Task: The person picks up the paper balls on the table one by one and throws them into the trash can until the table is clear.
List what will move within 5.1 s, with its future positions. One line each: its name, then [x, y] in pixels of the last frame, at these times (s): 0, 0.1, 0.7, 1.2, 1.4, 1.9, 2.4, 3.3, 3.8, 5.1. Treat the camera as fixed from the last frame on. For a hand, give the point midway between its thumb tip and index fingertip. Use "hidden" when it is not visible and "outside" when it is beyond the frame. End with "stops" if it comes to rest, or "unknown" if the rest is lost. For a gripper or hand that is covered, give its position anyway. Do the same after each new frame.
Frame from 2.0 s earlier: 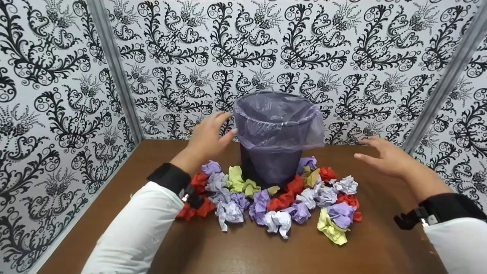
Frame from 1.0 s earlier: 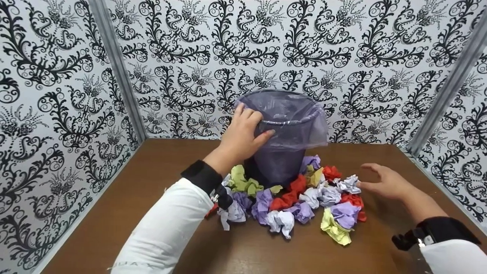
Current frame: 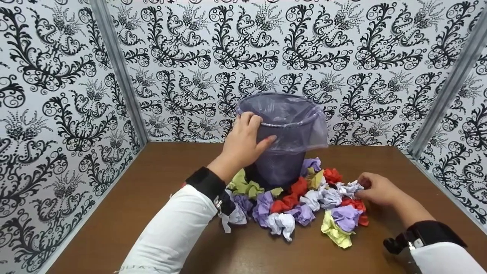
white crumpled paper ball: [350, 189] [350, 189] [364, 183] [374, 140] [369, 120] [327, 86] [291, 95] hidden hidden hidden
right hand: [358, 193] [358, 192] [370, 185] [379, 144] [374, 123] [332, 91] [296, 96] [284, 115] [295, 112] [355, 189]

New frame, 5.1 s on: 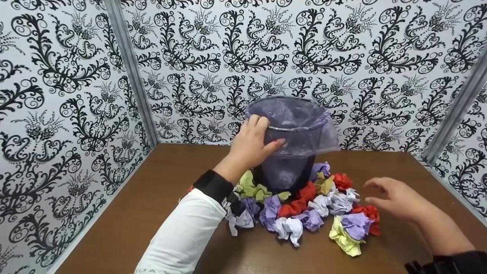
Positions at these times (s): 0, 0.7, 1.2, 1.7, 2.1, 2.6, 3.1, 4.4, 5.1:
red crumpled paper ball: [370, 216] [370, 216] [366, 215] [368, 220] [372, 223] [373, 219] [377, 203] [385, 172] [366, 103]
right hand: [366, 195] [360, 208] [359, 216] [362, 218] [366, 219] [371, 215] [379, 197] [392, 168] [376, 97]

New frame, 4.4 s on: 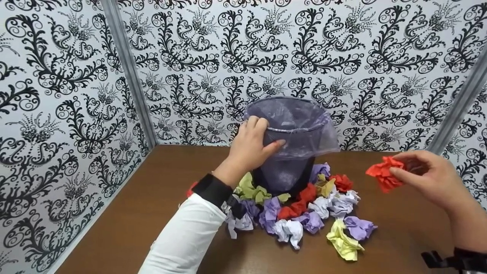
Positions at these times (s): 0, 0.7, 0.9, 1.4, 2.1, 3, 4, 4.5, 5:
red crumpled paper ball: [386, 174] [367, 103] [352, 88] [318, 78] [292, 115] [293, 165] stops
right hand: [394, 169] [376, 97] [362, 81] [324, 71] [296, 108] [295, 115] [347, 179] [352, 214] [354, 224]

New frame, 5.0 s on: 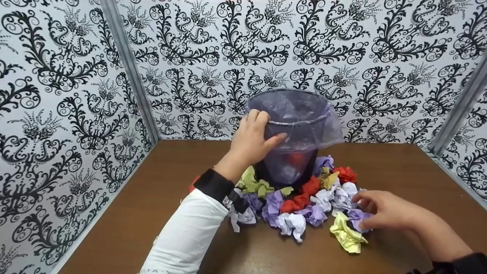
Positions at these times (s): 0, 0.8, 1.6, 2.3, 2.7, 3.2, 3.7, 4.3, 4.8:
purple crumpled paper ball: [359, 220] [364, 222] [370, 218] [399, 167] [401, 117] [345, 79] [300, 86] hidden hidden
right hand: [358, 217] [366, 219] [372, 210] [409, 166] [412, 117] [358, 80] [307, 87] [285, 111] [309, 96]

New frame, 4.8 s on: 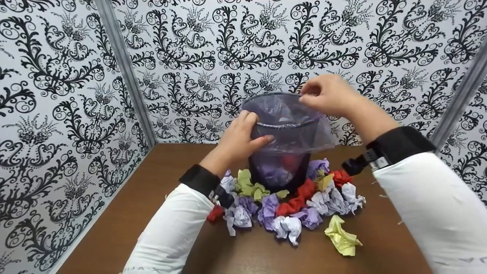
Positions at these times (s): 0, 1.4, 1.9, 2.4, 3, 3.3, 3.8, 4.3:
purple crumpled paper ball: [318, 167] [318, 167] [311, 170] [315, 167] [324, 158] [327, 154] [345, 128] [340, 92]
right hand: [303, 100] [304, 162] [318, 172] [322, 166] [334, 150] [338, 147] [355, 121] [359, 87]

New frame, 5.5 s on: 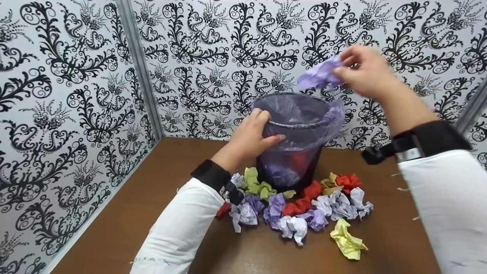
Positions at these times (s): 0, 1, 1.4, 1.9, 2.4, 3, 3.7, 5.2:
purple crumpled paper ball: [321, 75] [300, 113] hidden hidden hidden hidden hidden hidden
right hand: [337, 68] [308, 109] [303, 109] [331, 115] [348, 163] [357, 198] stops

